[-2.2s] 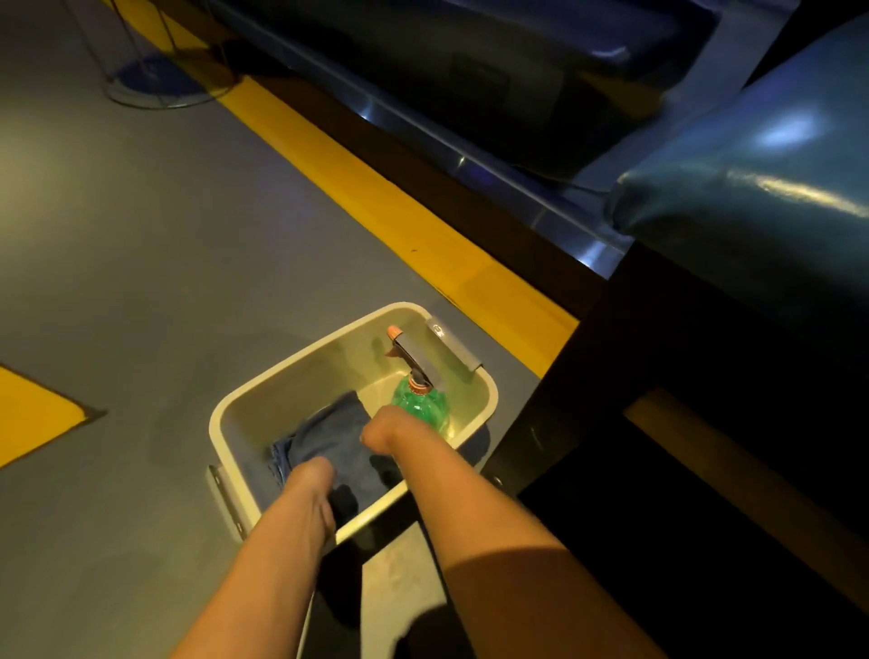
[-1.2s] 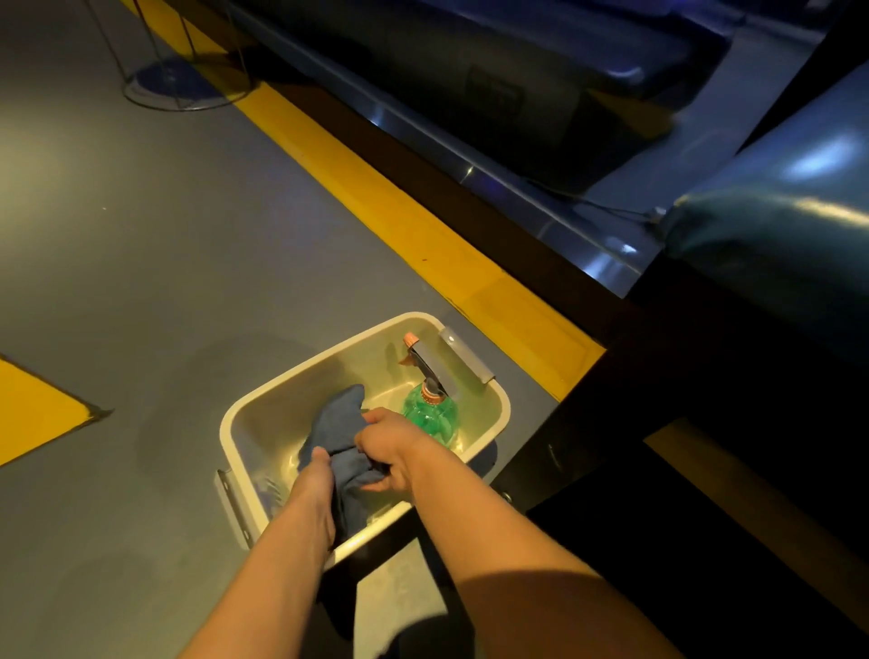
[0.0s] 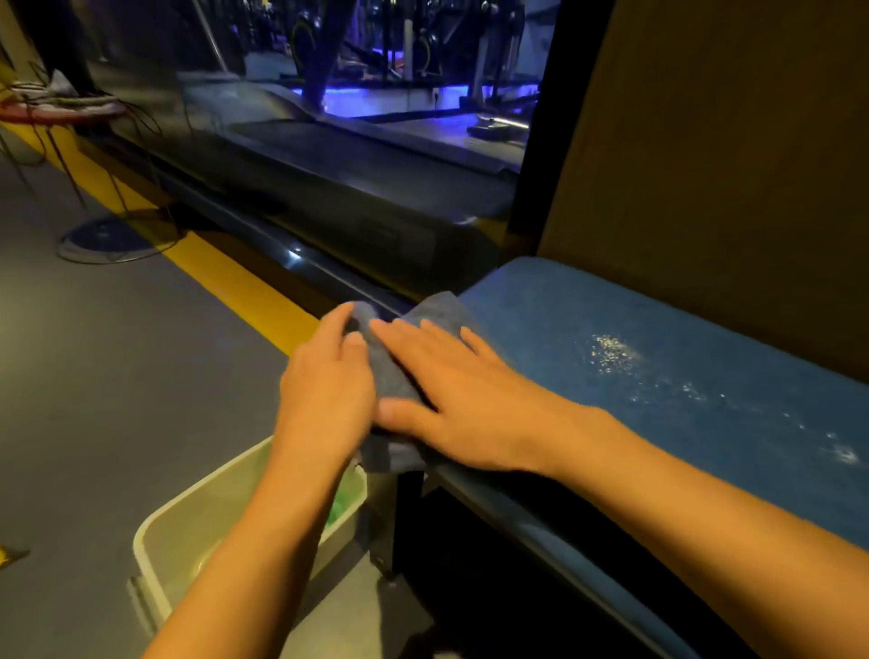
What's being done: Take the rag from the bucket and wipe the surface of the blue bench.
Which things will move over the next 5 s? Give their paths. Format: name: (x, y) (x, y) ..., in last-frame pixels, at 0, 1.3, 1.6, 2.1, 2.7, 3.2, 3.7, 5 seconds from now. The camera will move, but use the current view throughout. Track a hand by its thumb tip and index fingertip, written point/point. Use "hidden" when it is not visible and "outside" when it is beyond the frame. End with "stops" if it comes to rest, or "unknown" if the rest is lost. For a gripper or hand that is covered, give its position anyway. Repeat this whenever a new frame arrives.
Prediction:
blue-gray rag: (396, 380) (569, 289) (558, 322) (481, 397) (664, 323) (702, 369) (617, 437) outside
left hand: (353, 326)/(358, 296) (492, 404)/(450, 394) (489, 383)/(449, 342) (454, 438)/(401, 405) (585, 489)/(518, 424) (580, 488)/(517, 427) (570, 500)/(512, 429) (536, 464)/(513, 437)
right hand: (368, 402)/(362, 315) (577, 297)/(558, 273) (544, 330)/(529, 306) (497, 451)/(458, 417) (665, 345)/(637, 326) (691, 400)/(666, 376) (619, 512)/(580, 468) outside/(834, 445)

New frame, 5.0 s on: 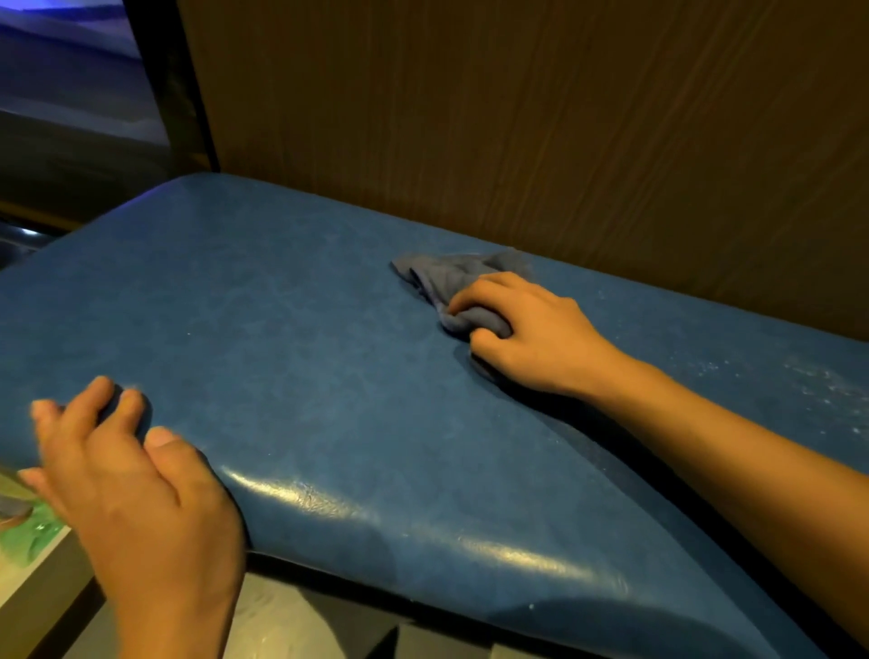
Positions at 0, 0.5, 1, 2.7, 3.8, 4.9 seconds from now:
blue-gray rag: (459, 285) (384, 392) (475, 340) (686, 397) (735, 362) (787, 315)
right hand: (468, 326)/(441, 304) (318, 522)/(325, 425) (466, 399)/(447, 359) (729, 470)/(639, 420) (754, 417)/(688, 392) (787, 341)/(768, 323)

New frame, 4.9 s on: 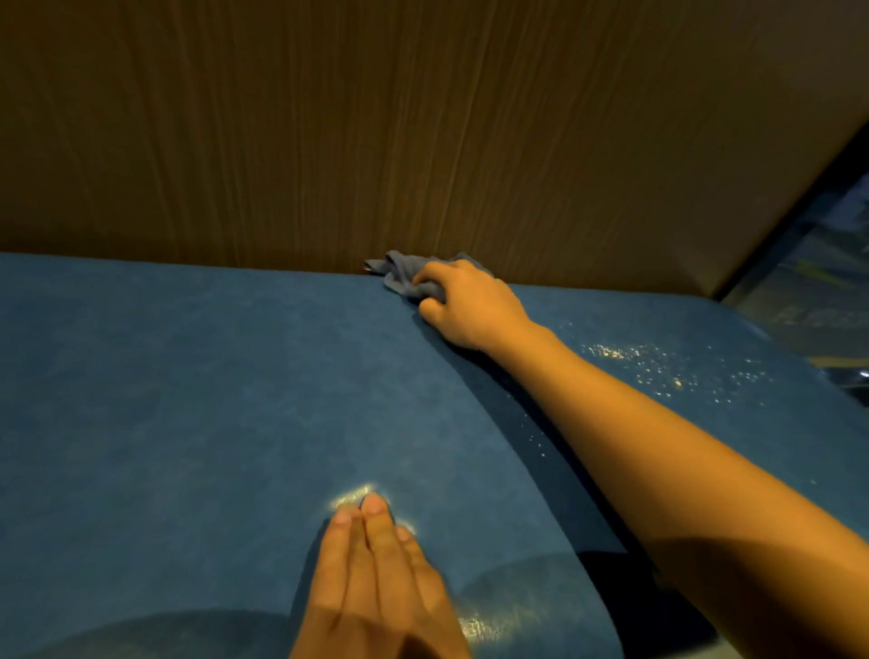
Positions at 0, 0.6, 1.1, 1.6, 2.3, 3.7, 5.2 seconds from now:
blue-gray rag: (421, 274) (459, 341) (497, 443) (537, 365) (593, 283) (703, 374) outside
left hand: (381, 513)/(385, 524) (383, 587)/(355, 561) outside/(407, 538) (591, 518)/(525, 491) (584, 594)/(511, 539) (741, 588)/(668, 433) (725, 569)/(664, 427)
right hand: (422, 300)/(414, 285) (489, 383)/(454, 367) (528, 522)/(495, 491) (559, 416)/(535, 394) (585, 305)/(585, 294) (729, 420)/(686, 392) outside/(863, 389)

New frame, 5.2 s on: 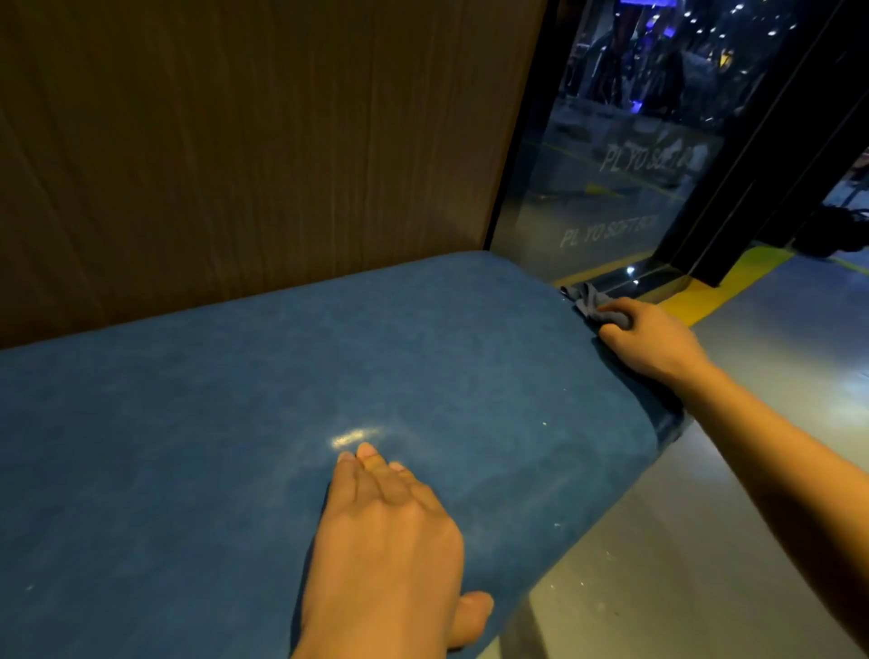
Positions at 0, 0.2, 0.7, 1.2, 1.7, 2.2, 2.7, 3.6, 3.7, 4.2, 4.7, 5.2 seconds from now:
blue-gray rag: (595, 304) (538, 270) (488, 311) (562, 376) (535, 452) (465, 521) (604, 411) (464, 529) (426, 578) outside outside outside
left hand: (474, 566)/(402, 427) (430, 585)/(338, 520) (467, 560)/(403, 424) (471, 568)/(402, 443) outside/(383, 445) outside/(265, 533) outside/(235, 594) outside/(242, 603) outside/(265, 534) outside unknown
right hand: (601, 323)/(593, 306) (543, 285)/(536, 272) (525, 350)/(488, 334) (591, 428)/(555, 406) (546, 518)/(514, 484) (460, 612)/(441, 557) (600, 466)/(582, 425) (444, 604)/(428, 501) outside/(404, 516) outside unknown

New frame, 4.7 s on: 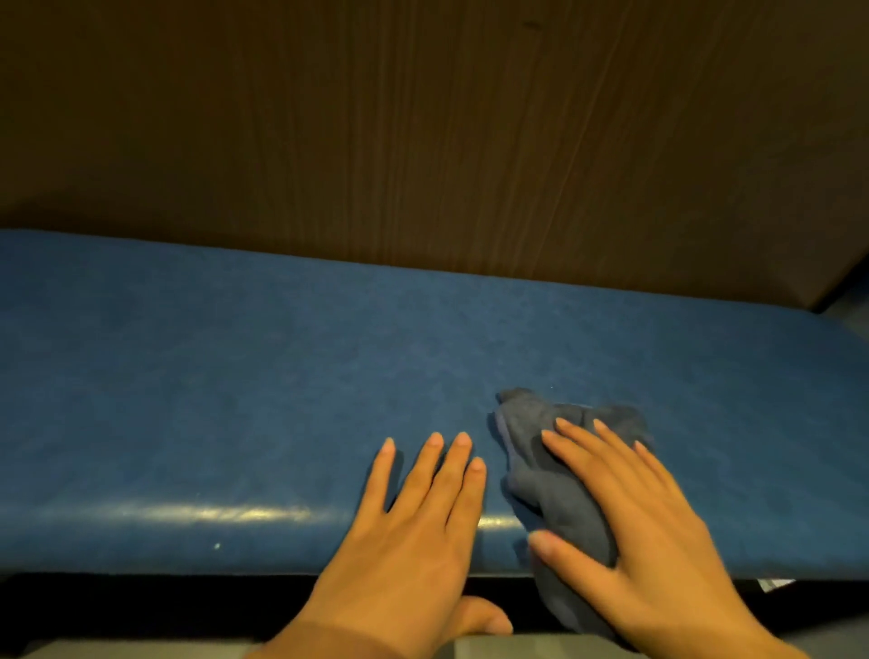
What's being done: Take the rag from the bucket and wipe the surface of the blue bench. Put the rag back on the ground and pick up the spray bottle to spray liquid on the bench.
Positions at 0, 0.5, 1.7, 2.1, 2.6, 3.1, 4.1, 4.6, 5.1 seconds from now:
blue-gray rag: (563, 478) (517, 400) outside outside outside outside outside outside outside
left hand: (505, 612)/(453, 485) (332, 589)/(288, 476) outside outside outside outside outside outside outside
right hand: (527, 523)/(534, 429) (490, 390)/(482, 358) outside outside outside outside outside outside outside

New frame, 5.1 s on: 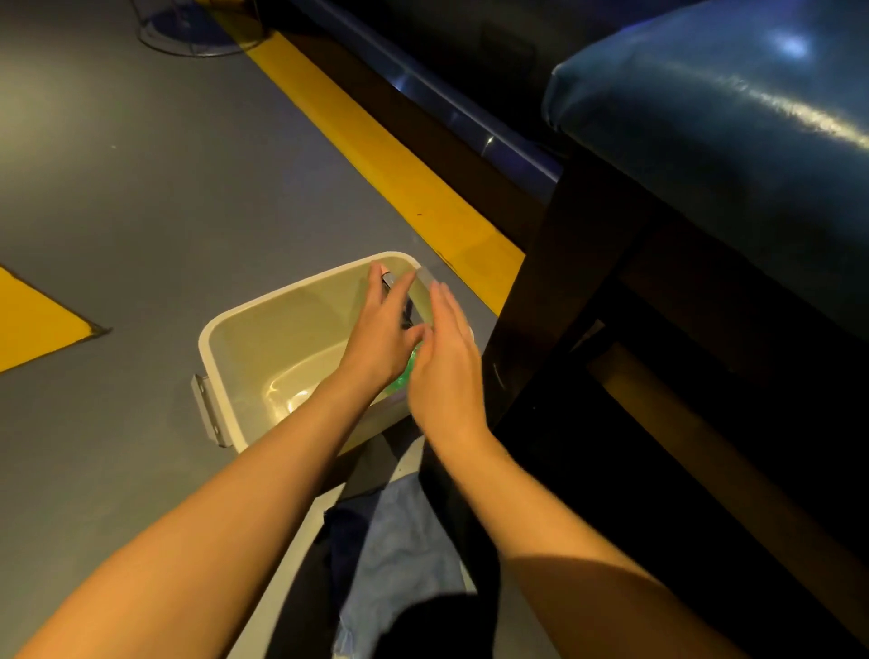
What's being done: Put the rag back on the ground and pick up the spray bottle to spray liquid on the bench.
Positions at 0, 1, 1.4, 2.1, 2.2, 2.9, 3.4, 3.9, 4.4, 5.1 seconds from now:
green spray bottle: (405, 361) (433, 137) hidden hidden hidden hidden hidden hidden hidden hidden
left hand: (427, 322)/(415, 267) (414, 85)/outside unknown
right hand: (425, 338)/(428, 281) (428, 54)/outside unknown

